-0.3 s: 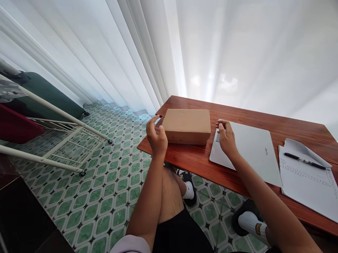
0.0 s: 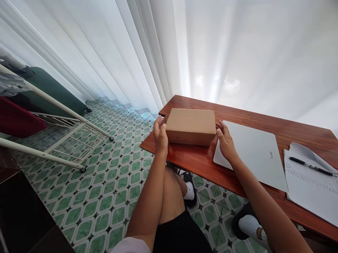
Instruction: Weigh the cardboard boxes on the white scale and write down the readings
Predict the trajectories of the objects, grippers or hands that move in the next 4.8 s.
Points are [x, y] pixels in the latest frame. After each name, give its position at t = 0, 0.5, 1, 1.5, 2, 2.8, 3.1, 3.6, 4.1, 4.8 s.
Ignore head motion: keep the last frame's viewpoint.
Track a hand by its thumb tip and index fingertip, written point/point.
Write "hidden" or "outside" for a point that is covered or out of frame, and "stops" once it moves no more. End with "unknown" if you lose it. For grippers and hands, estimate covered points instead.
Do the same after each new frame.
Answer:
brown cardboard box: [191, 126] [192, 126] [192, 126] [191, 126] [194, 120] [244, 114] [270, 117] [292, 125] [276, 132] [269, 139]
left hand: [163, 124]/[161, 116] [168, 125]/[167, 118] [169, 125]/[168, 118] [168, 126]/[167, 118] [169, 125]/[167, 113] [210, 118]/[211, 102] [230, 118]/[233, 99] [253, 129]/[253, 112] unknown
right hand: [218, 129]/[218, 120] [214, 128]/[213, 121] [214, 130]/[212, 121] [214, 129]/[212, 120] [221, 128]/[220, 116] [287, 135]/[278, 117] [315, 147]/[307, 126] outside/[333, 133] [333, 153]/[317, 135] [314, 152]/[295, 140]

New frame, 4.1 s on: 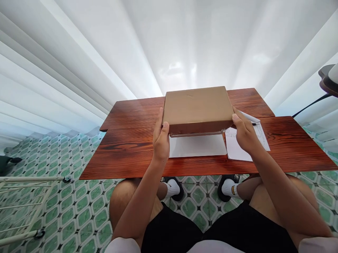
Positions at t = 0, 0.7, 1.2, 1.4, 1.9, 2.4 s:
brown cardboard box: [198, 110] [197, 118] stops
right hand: [233, 113]/[225, 101] [227, 117]/[217, 110] [229, 121]/[219, 112] [229, 121]/[223, 110] [230, 121]/[227, 121] [190, 164]/[202, 171]

